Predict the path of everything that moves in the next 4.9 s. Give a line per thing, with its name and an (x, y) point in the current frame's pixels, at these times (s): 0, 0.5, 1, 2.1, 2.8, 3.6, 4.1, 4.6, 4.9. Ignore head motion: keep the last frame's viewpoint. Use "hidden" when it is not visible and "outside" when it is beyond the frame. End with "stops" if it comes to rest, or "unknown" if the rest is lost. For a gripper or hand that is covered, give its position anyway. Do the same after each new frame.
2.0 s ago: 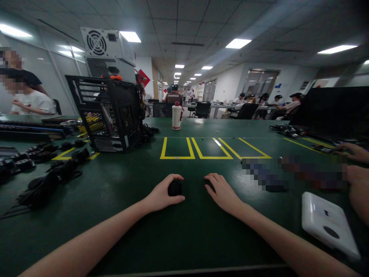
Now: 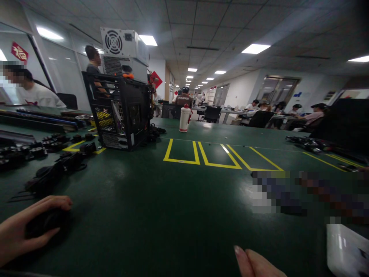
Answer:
black computer mouse: hidden (167, 186) (190, 179) (188, 177) (189, 179) stops

